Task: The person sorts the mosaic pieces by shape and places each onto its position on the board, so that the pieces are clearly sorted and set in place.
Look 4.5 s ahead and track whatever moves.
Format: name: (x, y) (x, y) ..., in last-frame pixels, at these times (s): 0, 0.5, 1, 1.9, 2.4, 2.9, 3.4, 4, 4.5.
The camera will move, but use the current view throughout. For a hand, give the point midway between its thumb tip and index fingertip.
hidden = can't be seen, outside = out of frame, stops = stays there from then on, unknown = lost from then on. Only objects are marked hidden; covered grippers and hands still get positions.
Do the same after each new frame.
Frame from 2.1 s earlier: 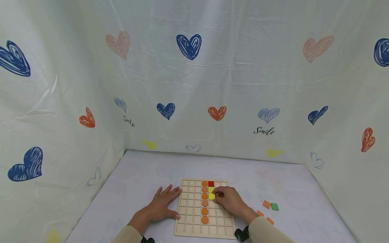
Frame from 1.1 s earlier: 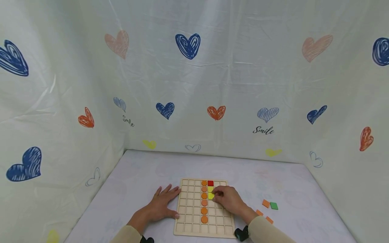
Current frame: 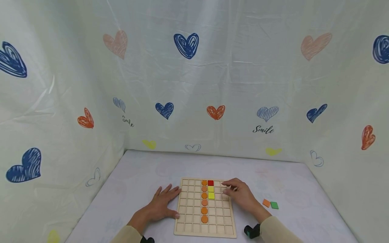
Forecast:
green square tile: (274, 205) (274, 205) (274, 205) (274, 205) (274, 205) (275, 205) (275, 205) (275, 201) (272, 197)
right hand: (221, 190) (235, 187) (247, 187) (270, 197) (275, 204) (275, 207) (276, 208) (277, 204) (275, 200)

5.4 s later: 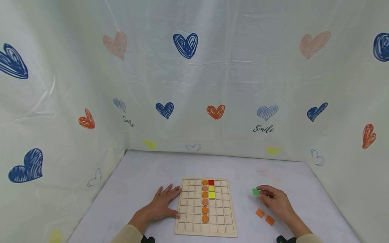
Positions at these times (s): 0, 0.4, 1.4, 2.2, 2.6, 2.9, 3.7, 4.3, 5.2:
green square tile: (256, 192) (250, 192) (233, 192) (218, 196) (214, 200) (213, 201) stops
right hand: (258, 195) (251, 195) (233, 195) (218, 200) (214, 202) (212, 203) stops

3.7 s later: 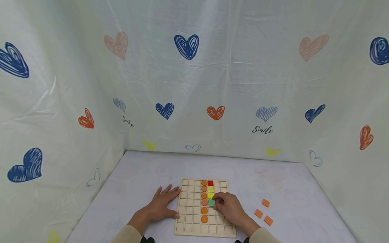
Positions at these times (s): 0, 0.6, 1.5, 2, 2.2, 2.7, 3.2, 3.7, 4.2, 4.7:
right hand: (210, 206) (210, 206) (210, 206) (212, 202) (214, 201) (222, 195) (237, 191) (258, 192) (265, 200) (268, 203)

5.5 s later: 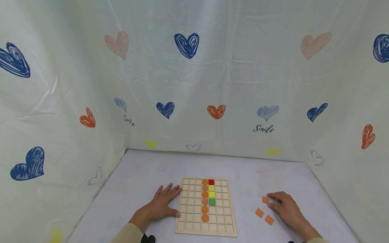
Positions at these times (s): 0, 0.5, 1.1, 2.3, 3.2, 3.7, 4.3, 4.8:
orange square tile: (266, 200) (265, 199) (263, 195) (255, 193) (244, 193) (237, 194) (231, 197) (223, 202)
right hand: (269, 202) (267, 202) (266, 198) (257, 195) (245, 196) (238, 197) (232, 200) (224, 205)

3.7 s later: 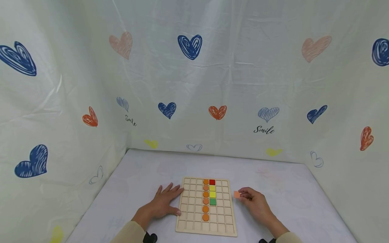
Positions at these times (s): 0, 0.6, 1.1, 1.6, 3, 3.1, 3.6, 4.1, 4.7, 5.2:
orange square tile: (238, 194) (232, 197) (224, 202) (219, 205) (214, 208) stops
right hand: (238, 197) (232, 200) (224, 205) (218, 207) (213, 212) (213, 212) (213, 212) (215, 210) (222, 206) (246, 204)

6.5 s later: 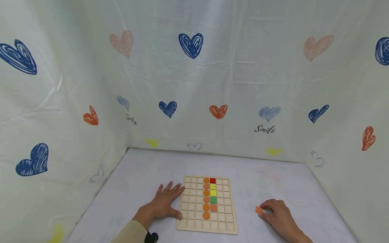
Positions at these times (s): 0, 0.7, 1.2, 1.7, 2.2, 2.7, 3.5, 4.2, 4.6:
orange square tile: (259, 210) (256, 202) (252, 200) (248, 198) (240, 199) (233, 199) (223, 206) (222, 207) (220, 209)
right hand: (259, 214) (256, 207) (254, 203) (250, 202) (242, 201) (234, 203) (223, 210) (221, 211) (219, 213)

